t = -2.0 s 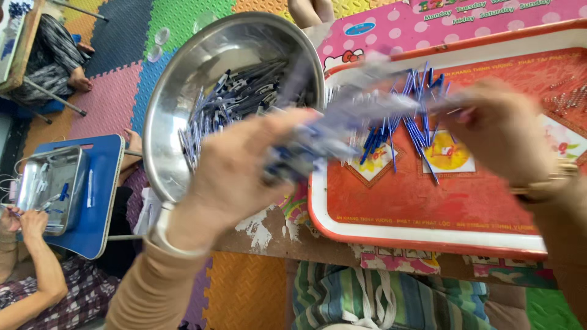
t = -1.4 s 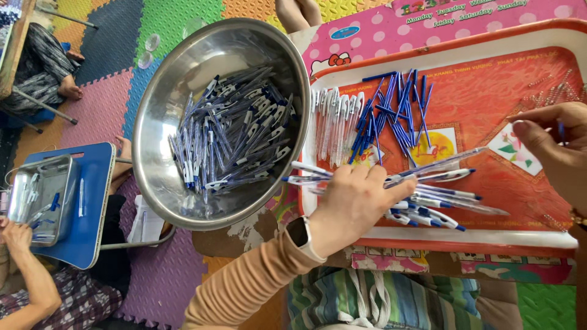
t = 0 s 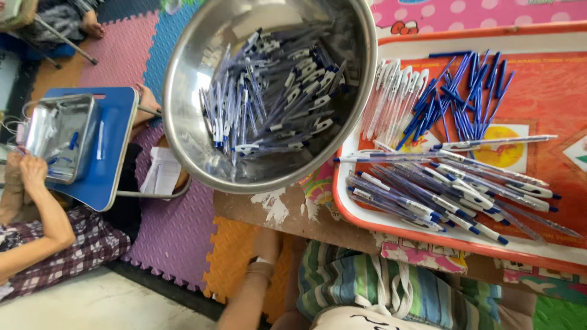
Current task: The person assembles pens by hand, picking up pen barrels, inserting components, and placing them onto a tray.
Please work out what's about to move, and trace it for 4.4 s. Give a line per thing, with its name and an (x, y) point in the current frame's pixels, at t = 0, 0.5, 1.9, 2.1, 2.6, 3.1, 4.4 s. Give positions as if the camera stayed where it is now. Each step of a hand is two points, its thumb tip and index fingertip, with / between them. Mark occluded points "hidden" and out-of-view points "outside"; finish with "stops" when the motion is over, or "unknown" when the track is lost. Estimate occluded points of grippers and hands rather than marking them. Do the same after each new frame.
thin blue refill used as a tool: hidden hidden (483, 113) (482, 110) (472, 123) (473, 125) (582, 116)
clear pen with white clip: hidden hidden (436, 103) (442, 104) (458, 116) (463, 122) (477, 133)
left hand: (279, 226)/(271, 228) (285, 242)/(280, 242) (461, 121)/(462, 100) (452, 114)/(458, 94) (457, 135)/(461, 105) (454, 138)/(466, 105) (463, 144)/(481, 138)

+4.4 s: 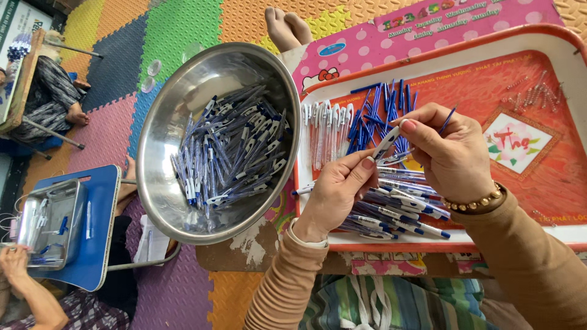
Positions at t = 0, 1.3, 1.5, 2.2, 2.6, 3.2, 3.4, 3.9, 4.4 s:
thin blue refill used as a tool: (446, 122) hidden hidden hidden hidden (436, 129) (447, 123) (452, 122) (459, 117)
clear pen with white clip: (382, 149) (372, 145) (372, 143) (370, 146) (365, 142) (371, 147) (384, 149) (384, 152) (382, 157)
left hand: (371, 161)/(389, 152) (366, 157)/(370, 134) (367, 158)/(369, 135) (365, 161)/(365, 139) (361, 156)/(368, 139) (364, 159)/(377, 147) (374, 163)/(390, 155) (371, 164)/(389, 156) (371, 169)/(392, 162)
right hand: (405, 121)/(399, 126) (376, 150)/(380, 153) (381, 148)/(380, 145) (378, 148)/(378, 150) (375, 147)/(377, 146) (399, 123)/(388, 123) (414, 113)/(395, 112) (413, 113)/(401, 118) (426, 105)/(413, 112)

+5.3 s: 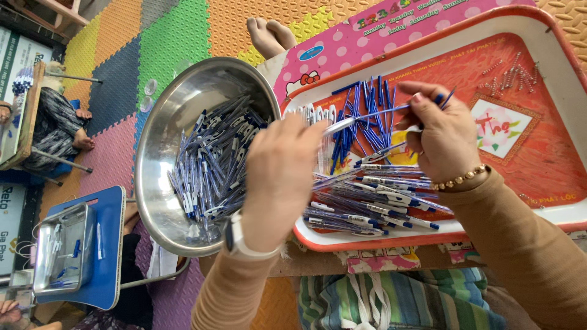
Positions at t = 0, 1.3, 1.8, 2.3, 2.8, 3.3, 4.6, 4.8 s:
steel bowl of pens: (211, 157) (211, 157) (211, 157) (211, 157) (200, 157) (184, 156) stops
thin blue refill used as a tool: (448, 99) (405, 105) (406, 121) (483, 78) (487, 76) (469, 83) hidden hidden
clear pen with white clip: (330, 129) (346, 127) (363, 134) (304, 128) hidden hidden hidden hidden
clear pen with white clip: hidden hidden hidden hidden hidden hidden (354, 165) (343, 159)
blue pen plunger: (427, 103) hidden (399, 116) stops
blue ink refill: (378, 113) (383, 90) (383, 90) (383, 90) (383, 90) (383, 90) hidden hidden
left hand: (317, 142)/(325, 124) (351, 137)/(351, 140) (368, 149)/(366, 152) (307, 156)/(298, 122) (296, 143)/(290, 115) (313, 189)/(316, 173) (352, 186)/(353, 168) (345, 178)/(345, 154)
right hand: (414, 96)/(401, 88) (379, 111)/(375, 98) (374, 134)/(382, 142) (474, 90)/(491, 90) (467, 83)/(481, 81) (442, 84)/(458, 79) (363, 144)/(346, 138) (365, 141)/(346, 128)

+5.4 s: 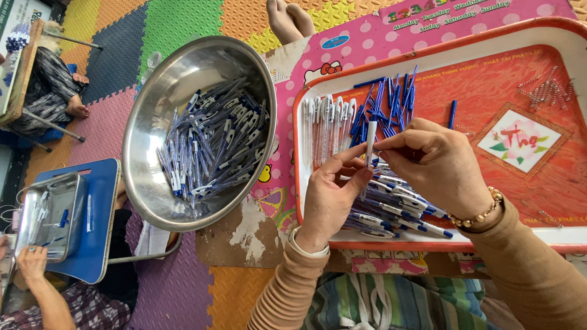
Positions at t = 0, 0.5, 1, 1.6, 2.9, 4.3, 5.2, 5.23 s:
thin blue refill used as a tool: hidden hidden hidden (415, 135) (469, 112) hidden hidden hidden
clear pen with white clip: (370, 152) (369, 150) (367, 152) (359, 147) (353, 153) (359, 139) (319, 130) (319, 130)
left hand: (371, 171)/(368, 147) (369, 169)/(364, 144) (364, 170)/(360, 147) (355, 166)/(360, 145) (346, 163)/(348, 155) (365, 154)/(367, 160) (327, 147)/(325, 127) (333, 156)/(332, 138)
right hand: (385, 150)/(376, 149) (382, 147)/(377, 146) (381, 150)/(375, 151) (384, 139)/(377, 131) (434, 100)/(431, 103) (376, 147)/(375, 140) (509, 67)/(514, 97) (503, 73)/(502, 90)

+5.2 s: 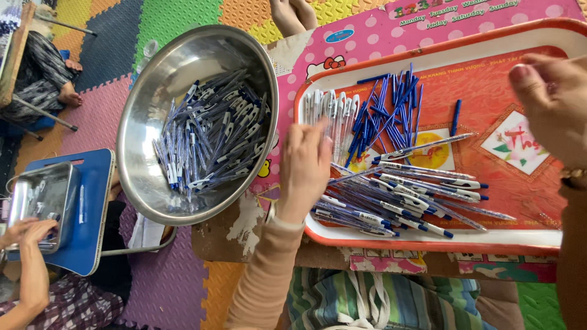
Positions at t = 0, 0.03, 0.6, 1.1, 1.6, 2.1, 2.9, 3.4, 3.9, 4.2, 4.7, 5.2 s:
thin blue refill used as a tool: hidden hidden (377, 140) hidden hidden hidden hidden (441, 122) (463, 104) (464, 104) (475, 97) (453, 93)
clear pen with white clip: hidden hidden (334, 147) (356, 152) (361, 136) (363, 135) (360, 140) (374, 153) (374, 134) (407, 123) (336, 141) (361, 135)
blue plunger with ink refill: hidden hidden hidden hidden hidden hidden hidden hidden hidden hidden (419, 113) (433, 90)
left hand: (328, 141)/(327, 121) (334, 151)/(334, 132) (321, 147)/(305, 139) (349, 158)/(347, 139) (368, 155)/(363, 139) (355, 148)/(363, 135) (357, 151)/(360, 136) (363, 161)/(374, 152) (364, 142)/(370, 127) (400, 127)/(391, 125) (332, 154)/(336, 133) (360, 147)/(356, 155)
right hand: (515, 63)/(519, 95) (509, 70)/(506, 87) (382, 144)/(375, 143) (391, 140)/(385, 137) (379, 147)/(370, 141) (381, 144)/(374, 139) (377, 145)/(371, 143) (393, 126)/(393, 128) (426, 102)/(413, 103) (428, 100)/(412, 105) (445, 92)/(434, 89) (429, 99)/(420, 93)

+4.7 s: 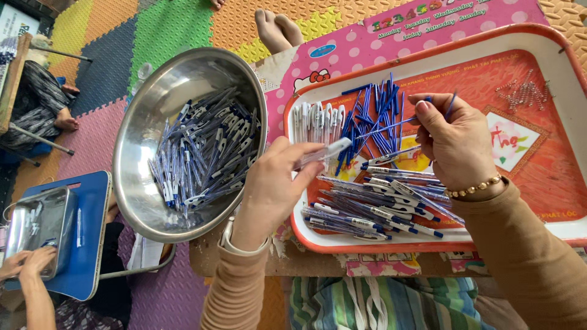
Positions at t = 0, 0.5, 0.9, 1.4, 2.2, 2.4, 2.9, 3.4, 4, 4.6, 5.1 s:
thin blue refill used as a tool: (450, 105) (430, 103) (416, 120) (399, 141) (538, 70) (506, 80) (407, 108) (387, 126) (364, 148) hidden hidden
clear pen with white clip: (323, 153) (347, 146) (326, 139) (360, 156) (302, 128) hidden hidden hidden hidden hidden hidden
clear pen with white clip: hidden hidden hidden hidden hidden hidden (409, 175) (346, 149) (356, 156) (355, 161) (357, 154)
blue plunger with ink refill: (399, 123) (410, 101) (415, 101) (421, 101) stops
left hand: (320, 166)/(323, 146) (347, 158)/(343, 165) (332, 152)/(331, 165) (368, 161)/(368, 176) (313, 144)/(299, 119) (318, 147)/(309, 122) (398, 186)/(395, 188) (338, 156)/(328, 136) (368, 168)/(355, 130) (366, 169)/(352, 134) (368, 167)/(351, 135)
right hand: (422, 102)/(412, 100) (408, 109)/(400, 104) (360, 122)/(353, 100) (372, 155)/(374, 157) (505, 78)/(517, 71) (445, 114)/(423, 100) (418, 113)/(408, 108) (388, 163)/(380, 167) (368, 150)/(368, 149) (367, 155)/(360, 153) (371, 150)/(365, 151)

